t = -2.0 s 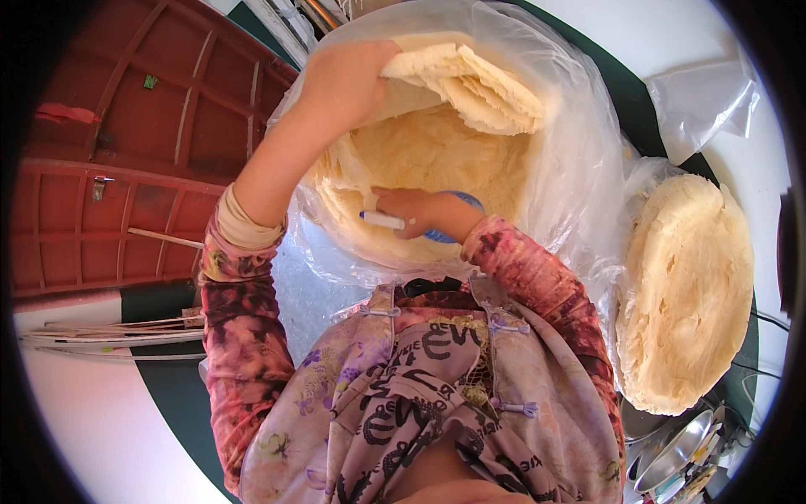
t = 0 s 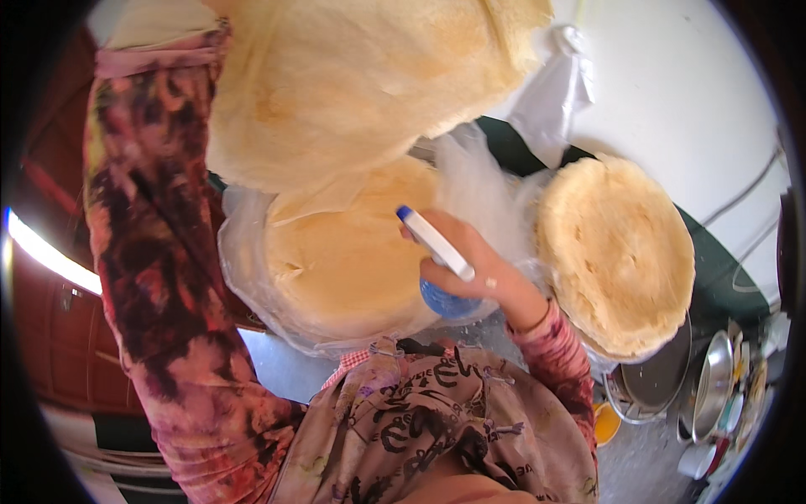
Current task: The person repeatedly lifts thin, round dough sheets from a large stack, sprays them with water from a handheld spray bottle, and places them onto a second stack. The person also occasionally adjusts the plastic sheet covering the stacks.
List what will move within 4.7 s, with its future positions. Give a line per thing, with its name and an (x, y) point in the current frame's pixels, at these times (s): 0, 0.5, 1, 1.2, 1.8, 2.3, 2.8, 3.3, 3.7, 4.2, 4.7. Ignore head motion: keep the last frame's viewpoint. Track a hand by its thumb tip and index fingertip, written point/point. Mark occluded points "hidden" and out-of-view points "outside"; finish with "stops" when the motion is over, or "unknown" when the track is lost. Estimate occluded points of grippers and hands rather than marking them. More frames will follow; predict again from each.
blue spray bottle with white trigger head: (443, 275) (686, 186) (682, 383) (638, 439) (619, 442) (626, 423) (667, 398) (679, 382) (675, 367) (665, 367) (690, 368)
bunch of thin round dough sheets: (365, 76) (572, 132) (699, 220) (644, 253) (647, 265) (633, 257) (643, 266) (648, 265) (647, 258) (683, 275) (687, 267)
right hand: (429, 261)/(411, 236) (674, 138)/(658, 116) (682, 377)/(667, 357) (632, 441)/(632, 417) (618, 437)/(623, 418) (629, 415)/(637, 398) (666, 396)/(669, 376) (677, 383)/(683, 358) (669, 368)/(670, 339) (661, 368)/(664, 338) (684, 369)/(692, 339)

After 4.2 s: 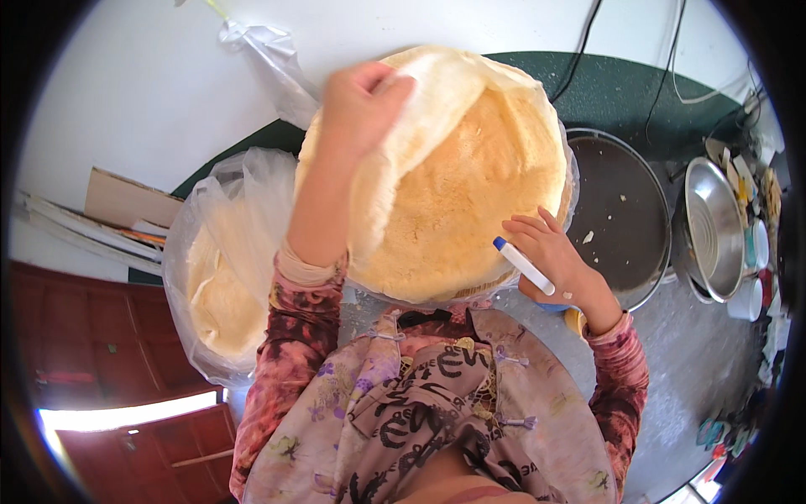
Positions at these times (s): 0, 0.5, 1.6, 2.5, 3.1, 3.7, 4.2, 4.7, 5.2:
blue spray bottle with white trigger head: (534, 276) (542, 278) (564, 315) (512, 290) (516, 290) (493, 251) (563, 308) (545, 297) (553, 294)
bunch of thin round dough sheets: (428, 164) (426, 150) (442, 178) (438, 172) (430, 147) (401, 138) (440, 175) (449, 177) (451, 175)
left hand: (411, 83)/(403, 85) (305, 7)/(296, 9) (507, 247)/(505, 201) (476, 199)/(479, 176) (341, 60)/(334, 33) (306, 16)/outside (445, 189)/(458, 153) (495, 194)/(530, 135) (484, 141)/(472, 133)
right hand: (531, 278)/(506, 241) (536, 281)/(511, 237) (564, 307)/(559, 283) (505, 290)/(497, 254) (512, 294)/(500, 260) (467, 250)/(462, 231) (564, 297)/(559, 275) (545, 293)/(537, 264) (554, 286)/(546, 256)

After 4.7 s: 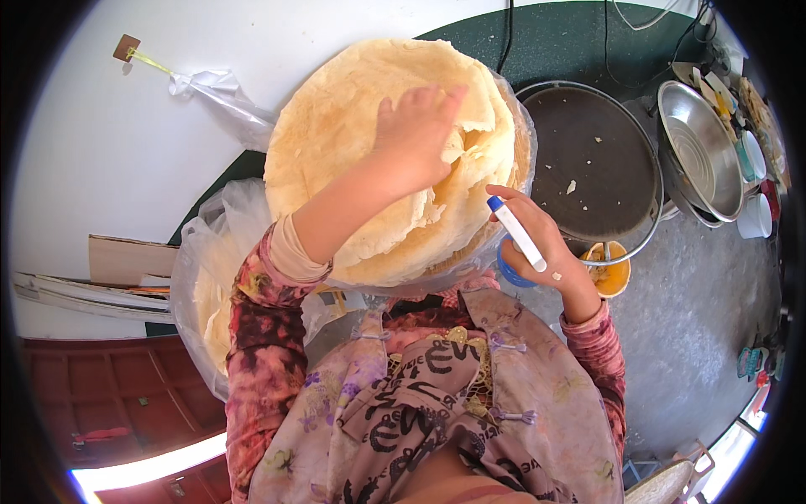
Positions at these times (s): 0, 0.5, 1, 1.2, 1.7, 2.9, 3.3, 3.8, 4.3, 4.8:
blue spray bottle with white trigger head: (518, 248) (527, 243) (523, 213) (538, 189) (532, 140) (497, 97) (518, 99) (529, 131) (531, 133) (492, 100)
bunch of thin round dough sheets: (388, 154) (395, 153) (388, 151) (392, 150) (381, 146) (393, 138) (390, 135) (395, 120) (342, 134) (320, 136)
left hand: (439, 158)/(456, 90) (418, 111)/(406, 109) (451, 127)/(437, 123) (424, 119)/(417, 118) (432, 135)/(427, 124) (447, 103)/(415, 104) (439, 108)/(427, 104) (373, 99)/(356, 97) (240, 106)/(229, 110) (215, 108)/(209, 112)
right hand: (518, 244)/(499, 215) (526, 235)/(506, 205) (519, 209)/(496, 184) (530, 171)/(503, 132) (502, 123)/(472, 111) (470, 81)/(425, 72) (503, 78)/(454, 65) (505, 118)/(475, 117) (509, 126)/(478, 126) (464, 101)/(445, 103)

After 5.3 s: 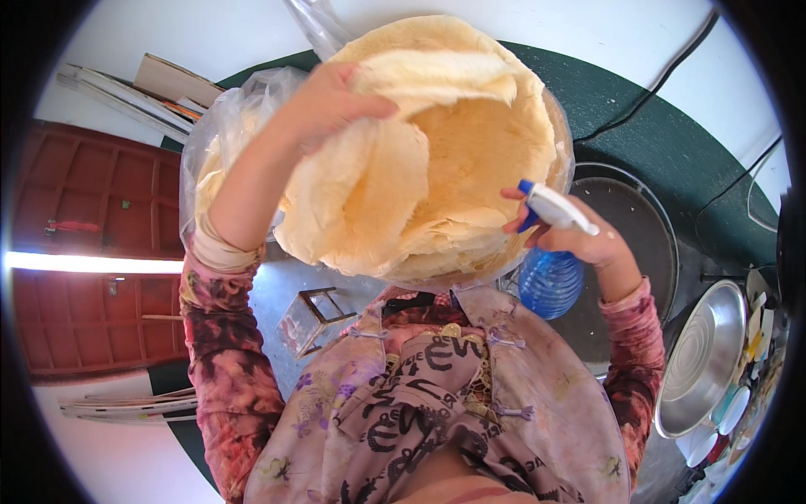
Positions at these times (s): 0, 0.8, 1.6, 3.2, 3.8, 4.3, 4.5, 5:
blue spray bottle with white trigger head: (550, 261) (531, 238) (539, 249) (541, 269) (533, 272) (523, 266) (534, 266) (520, 271)
bunch of thin round dough sheets: (397, 132) (421, 138) (406, 129) (422, 141) (419, 141) (416, 140) (415, 141) (424, 137)
left hand: (395, 111)/(397, 86) (479, 184)/(470, 144) (371, 100)/(364, 68) (468, 166)/(461, 148) (477, 177)/(467, 151) (478, 208)/(477, 171) (473, 203)/(478, 171) (427, 136)/(421, 92)
right hand: (541, 244)/(515, 212) (517, 221)/(488, 189) (517, 239)/(499, 205) (534, 250)/(510, 202) (522, 253)/(495, 209) (514, 254)/(484, 213) (520, 259)/(495, 215) (501, 266)/(475, 233)

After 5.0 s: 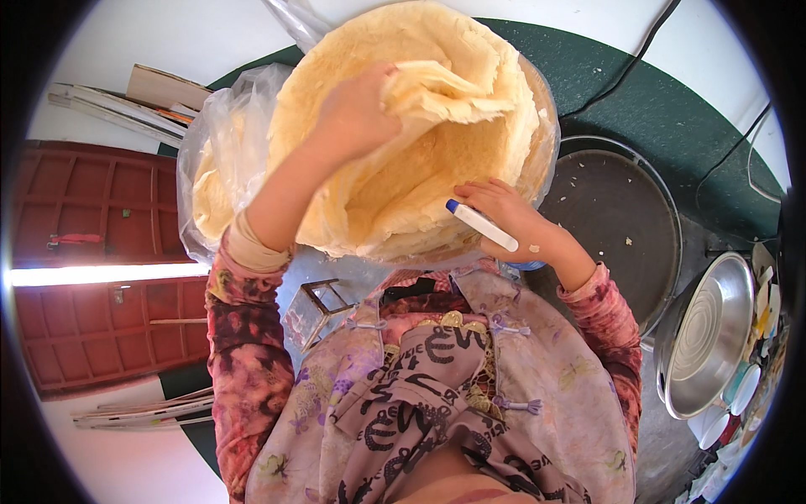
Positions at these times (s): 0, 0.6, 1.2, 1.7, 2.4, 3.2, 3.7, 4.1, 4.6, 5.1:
blue spray bottle with white trigger head: (506, 242) (509, 238) (507, 216) (521, 251) (502, 249) (500, 241) (495, 250) (454, 240) (451, 192) (458, 190)
bunch of thin round dough sheets: (397, 113) (319, 90) (310, 88) (389, 118) (394, 118) (393, 111) (391, 114) (378, 111) (365, 112) (361, 112)
left hand: (399, 112)/(391, 71) (235, 42)/(240, 19) (238, 41)/(247, 19) (413, 148)/(417, 113) (430, 160)/(432, 128) (438, 173)/(452, 135) (366, 108)/(366, 65) (355, 106)/(356, 62) (381, 139)/(378, 98) (420, 147)/(414, 71)
right hand: (487, 239)/(457, 206) (490, 235)/(464, 195) (488, 205)/(469, 179) (516, 239)/(489, 202) (491, 247)/(456, 202) (482, 238)/(455, 204) (480, 248)/(454, 218) (437, 231)/(409, 202) (441, 173)/(410, 143) (442, 168)/(413, 143)

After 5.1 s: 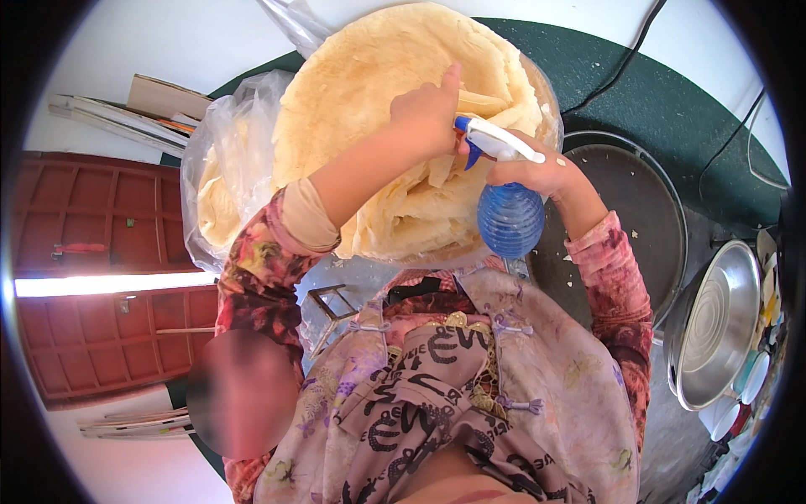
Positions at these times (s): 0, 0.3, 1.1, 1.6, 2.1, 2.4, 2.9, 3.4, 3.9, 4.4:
blue spray bottle with white trigger head: (509, 199) (508, 203) (495, 211) (483, 206) (444, 176) (405, 123) (354, 89) (335, 91) (429, 195) (576, 392)
bunch of thin round dough sheets: (397, 116) (393, 117) (361, 116) (297, 104) (259, 110) (216, 112) (210, 111) (235, 156) (263, 194) (225, 219)
left hand: (461, 154)/(451, 73) (452, 135)/(445, 94) (377, 87)/(371, 53) (272, 62)/(260, 37) (282, 62)/(272, 45) (241, 52)/(228, 40) (183, 55)/(182, 47) (173, 189)/(179, 183) (196, 240)/(184, 243) (483, 244)/(491, 207)
right hand: (492, 176)/(460, 149) (494, 183)/(465, 156) (479, 195)/(455, 174) (466, 189)/(444, 168) (425, 165)/(395, 140) (383, 117)/(355, 108) (332, 80)/(310, 69) (325, 75)/(307, 53) (442, 191)/(417, 140) (598, 392)/(639, 339)

